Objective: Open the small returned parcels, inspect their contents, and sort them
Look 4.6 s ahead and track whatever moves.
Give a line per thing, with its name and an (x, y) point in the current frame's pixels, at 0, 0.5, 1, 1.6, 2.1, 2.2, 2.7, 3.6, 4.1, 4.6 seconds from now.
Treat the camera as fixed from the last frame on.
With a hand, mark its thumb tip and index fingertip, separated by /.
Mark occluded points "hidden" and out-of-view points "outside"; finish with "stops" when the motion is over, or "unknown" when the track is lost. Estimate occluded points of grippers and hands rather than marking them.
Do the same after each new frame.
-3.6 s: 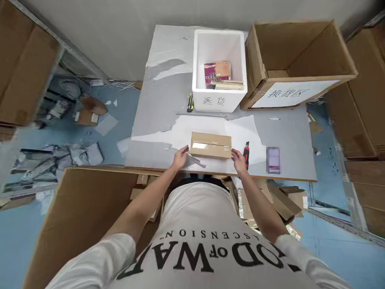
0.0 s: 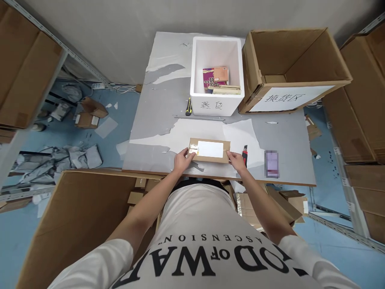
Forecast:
red and black utility knife: (245, 155) (245, 156) (221, 141) (203, 151) (205, 150) (211, 150) (243, 154) (239, 163) (240, 165) (240, 174)
left hand: (194, 153)/(191, 149) (202, 167)/(202, 157) (205, 172)/(205, 158) (207, 173)/(205, 157) (207, 173)/(206, 157) (207, 173)/(206, 157) (208, 172)/(206, 157) (210, 166)/(208, 141) stops
right hand: (228, 151)/(224, 153) (239, 162)/(245, 159) (227, 150)/(223, 138) (211, 154)/(199, 149) (215, 152)/(203, 149) (220, 152)/(207, 149) (255, 159)/(237, 153) (241, 166)/(241, 157) (241, 168)/(241, 158) (242, 176)/(239, 167)

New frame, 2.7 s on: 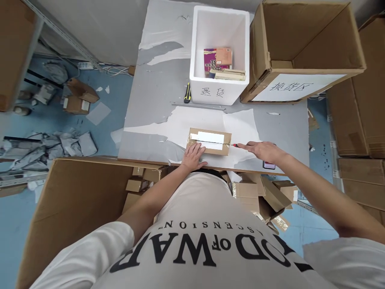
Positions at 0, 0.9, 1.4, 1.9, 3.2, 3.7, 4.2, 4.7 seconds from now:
red and black utility knife: (243, 146) (238, 155) (239, 157) (238, 165) (234, 160) (238, 149) (228, 122) (237, 130)
left hand: (207, 163)/(204, 148) (209, 157)/(208, 132) (209, 156)/(208, 132) (209, 156)/(209, 132) (193, 129)/(193, 127) (191, 135)/(194, 135) (198, 157)/(200, 155) (197, 152)/(194, 148)
right hand: (255, 152)/(237, 145) (240, 158)/(240, 149) (240, 160)/(240, 150) (241, 168)/(237, 159) (233, 162)/(233, 159) (238, 149)/(238, 147) (225, 120)/(227, 120) (235, 133)/(235, 131)

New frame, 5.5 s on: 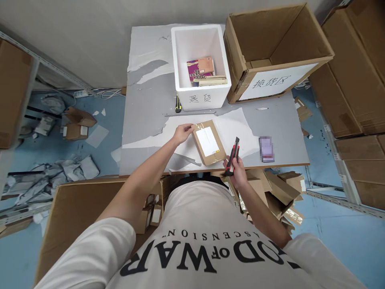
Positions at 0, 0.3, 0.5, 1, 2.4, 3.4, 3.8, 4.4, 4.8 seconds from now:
small brown cardboard parcel: (208, 142) (205, 139) (201, 141) stops
red and black utility knife: (233, 157) (233, 132) (223, 127) (227, 128) (232, 155) (237, 147) (235, 146) (234, 148) (234, 150)
left hand: (195, 129)/(194, 125) (185, 141)/(182, 138) (185, 151)/(182, 149) (186, 149)/(179, 137) (201, 154)/(199, 130) (202, 152)/(201, 140) (202, 159)/(200, 147) (205, 164)/(200, 149) (204, 169)/(199, 150)
right hand: (233, 157)/(233, 156) (232, 133)/(232, 132) (222, 126)/(222, 126) (227, 130)/(226, 128) (234, 158)/(231, 148) (238, 156)/(239, 145) (235, 155)/(235, 146) (215, 143)/(217, 130) (203, 140)/(199, 134)

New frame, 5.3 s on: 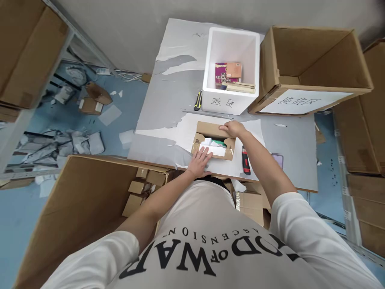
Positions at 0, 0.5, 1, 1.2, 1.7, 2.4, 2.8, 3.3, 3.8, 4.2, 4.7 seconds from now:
left hand: (211, 173)/(212, 153) (208, 171)/(212, 154) (194, 158)/(194, 140) (192, 155)/(197, 139) (189, 153)/(197, 139) (205, 156)/(204, 156) (204, 158)/(201, 147) (200, 160)/(192, 139) (200, 159)/(191, 136) unknown
right hand: (219, 128)/(224, 132) (225, 134)/(223, 127) (210, 156)/(211, 147) (214, 155)/(212, 151) (213, 171)/(205, 161) (216, 158)/(214, 160) (223, 160)/(226, 154) (221, 163)/(236, 151) (222, 157)/(229, 144) (203, 154)/(214, 139) (214, 151)/(213, 146)

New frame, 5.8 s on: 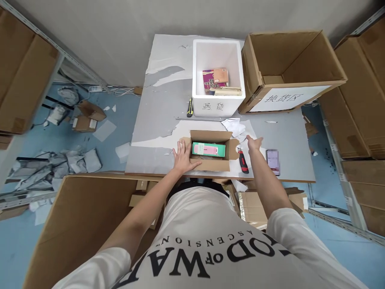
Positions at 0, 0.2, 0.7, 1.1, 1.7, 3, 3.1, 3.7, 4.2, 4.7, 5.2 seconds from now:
small brown cardboard parcel: (209, 150) (210, 150) (209, 151) (207, 151) (203, 144) (201, 123) stops
green product box: (208, 149) (208, 149) (204, 152) (203, 153) (216, 161) (217, 166) (218, 165) (222, 164) stops
left hand: (200, 163)/(190, 144) (201, 163)/(191, 145) (203, 166)/(199, 160) (201, 174)/(198, 163) (195, 158)/(194, 150) (214, 172)/(210, 147) (215, 171)/(212, 146) (216, 166)/(215, 150) (213, 166)/(212, 146) (216, 166)/(218, 158) (217, 172)/(215, 170)
right hand: (248, 134)/(255, 132) (235, 143)/(235, 137) (221, 153)/(219, 147) (218, 157)/(216, 146) (241, 151)/(249, 136) (214, 166)/(212, 157) (214, 167)/(212, 156) (220, 165)/(217, 152) (227, 165)/(223, 157) (222, 157)/(218, 152) (224, 146)/(220, 145)

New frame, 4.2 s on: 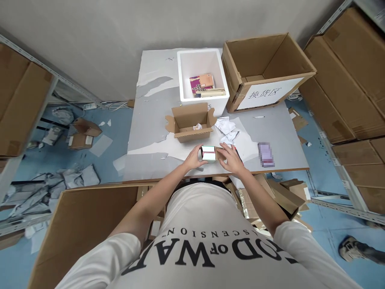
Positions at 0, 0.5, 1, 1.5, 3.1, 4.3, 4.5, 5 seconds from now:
green product box: (209, 153) (210, 154) (209, 155) (208, 157) (205, 153) (226, 147) stops
pink bottle: hidden hidden (210, 153) (210, 154) (219, 138) (203, 138) (205, 141) (211, 150)
left hand: (207, 162)/(203, 144) (209, 162)/(211, 154) (211, 168)/(209, 166) (212, 167)/(207, 143) (208, 161)/(200, 140) (202, 154)/(201, 140) (204, 157)/(201, 141) (210, 164)/(207, 148)
right hand: (219, 159)/(215, 152) (214, 152)/(210, 148) (214, 142)/(211, 142) (211, 152)/(208, 150) (242, 146)/(241, 126) (213, 154)/(204, 153) (222, 142)/(218, 138) (215, 128)/(219, 127)

